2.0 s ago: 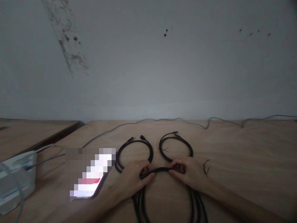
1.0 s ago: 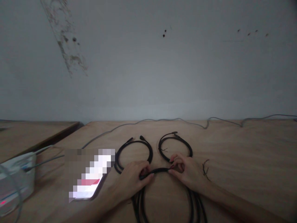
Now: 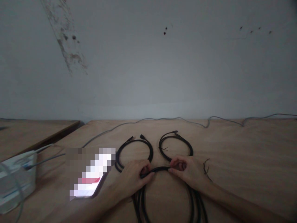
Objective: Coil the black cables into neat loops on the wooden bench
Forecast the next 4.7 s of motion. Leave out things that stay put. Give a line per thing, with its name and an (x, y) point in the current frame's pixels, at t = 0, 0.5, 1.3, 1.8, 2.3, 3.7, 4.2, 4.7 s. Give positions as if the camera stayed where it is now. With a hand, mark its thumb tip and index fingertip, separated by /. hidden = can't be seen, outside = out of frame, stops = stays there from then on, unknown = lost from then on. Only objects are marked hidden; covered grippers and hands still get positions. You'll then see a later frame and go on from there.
right hand: (171, 170)/(171, 168) (171, 170)/(169, 167) (171, 169)/(168, 169) (171, 170)/(167, 168) (171, 171)/(169, 168) (172, 164)/(173, 167) (173, 169)/(171, 172) (171, 171)/(174, 174)

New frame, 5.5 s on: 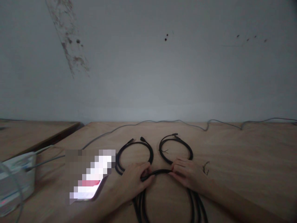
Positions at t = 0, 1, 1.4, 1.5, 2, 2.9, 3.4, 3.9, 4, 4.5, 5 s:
right hand: (172, 173)/(175, 178) (174, 172)/(168, 172) (176, 173)/(168, 172) (178, 174)/(168, 170) (175, 172)/(167, 171) (172, 170)/(172, 172) (171, 168)/(173, 170) (168, 169)/(168, 171) (170, 169)/(167, 170) (172, 170)/(166, 172) (172, 169)/(172, 171)

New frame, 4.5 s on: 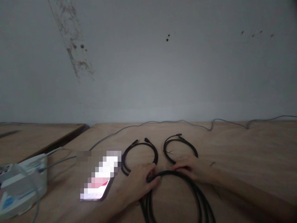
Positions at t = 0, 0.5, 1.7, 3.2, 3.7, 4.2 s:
right hand: (177, 170)/(171, 172) (177, 170)/(178, 171) (174, 176)/(179, 182) (177, 175)/(178, 174) (179, 175)/(179, 176) (175, 173)/(179, 176)

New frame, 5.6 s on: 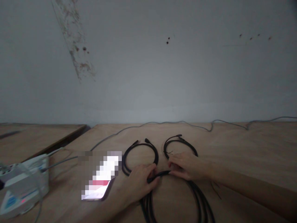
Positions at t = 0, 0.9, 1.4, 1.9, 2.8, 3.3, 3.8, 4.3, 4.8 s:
thin black twist tie: (170, 168) (173, 168) (174, 168) (174, 168) (175, 167) (175, 167) (175, 165) (174, 163) (177, 163)
left hand: (158, 179)/(154, 179) (158, 179)/(155, 179) (158, 179)/(155, 179) (158, 179)/(155, 179) (158, 179)/(155, 179) (158, 178)/(154, 180) (156, 175)/(153, 178) (154, 173)/(152, 176) (153, 174)/(150, 178)
right hand: (171, 173)/(172, 170) (175, 167)/(176, 170) (176, 166)/(178, 169) (178, 170)/(172, 171) (178, 170)/(173, 172) (180, 170)/(175, 168) unknown

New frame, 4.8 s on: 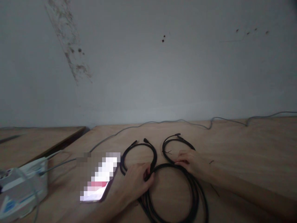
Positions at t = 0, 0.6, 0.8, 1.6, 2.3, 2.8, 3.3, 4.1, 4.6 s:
thin black twist tie: (175, 163) (173, 165) (170, 165) (166, 166) (157, 166) hidden hidden hidden (139, 205)
thin black twist tie: (211, 162) (211, 162) (211, 162) (211, 162) (211, 162) (211, 162) (211, 162) (211, 162) (208, 168)
left hand: (151, 174)/(148, 178) (149, 183)/(142, 188) (156, 182)/(144, 190) (156, 184)/(144, 193) (154, 173)/(148, 177) (153, 173)/(146, 179) (155, 168)/(149, 175) (154, 175)/(155, 170) (148, 182)/(156, 170)

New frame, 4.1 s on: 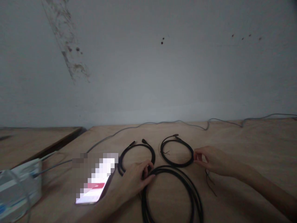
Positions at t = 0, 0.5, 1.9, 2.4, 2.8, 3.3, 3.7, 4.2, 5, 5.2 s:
thin black twist tie: hidden (137, 207) outside hidden hidden hidden hidden hidden hidden hidden
thin black twist tie: (206, 172) (207, 167) (203, 173) (197, 167) (186, 167) (181, 169) (179, 170) (172, 174) (168, 173) (168, 171)
left hand: (153, 176)/(153, 171) (146, 183)/(154, 171) (151, 176)/(147, 178) (146, 182)/(142, 182) (155, 179)/(148, 179) (154, 176)/(153, 176) stops
right hand: (196, 160)/(197, 164) (211, 171)/(204, 170) (202, 170)/(202, 172) (197, 165)/(197, 168) (189, 165)/(187, 168) (185, 165)/(182, 167) (182, 170)/(180, 173) (183, 168)/(181, 169) (173, 170)/(168, 168) (173, 167)/(170, 164)

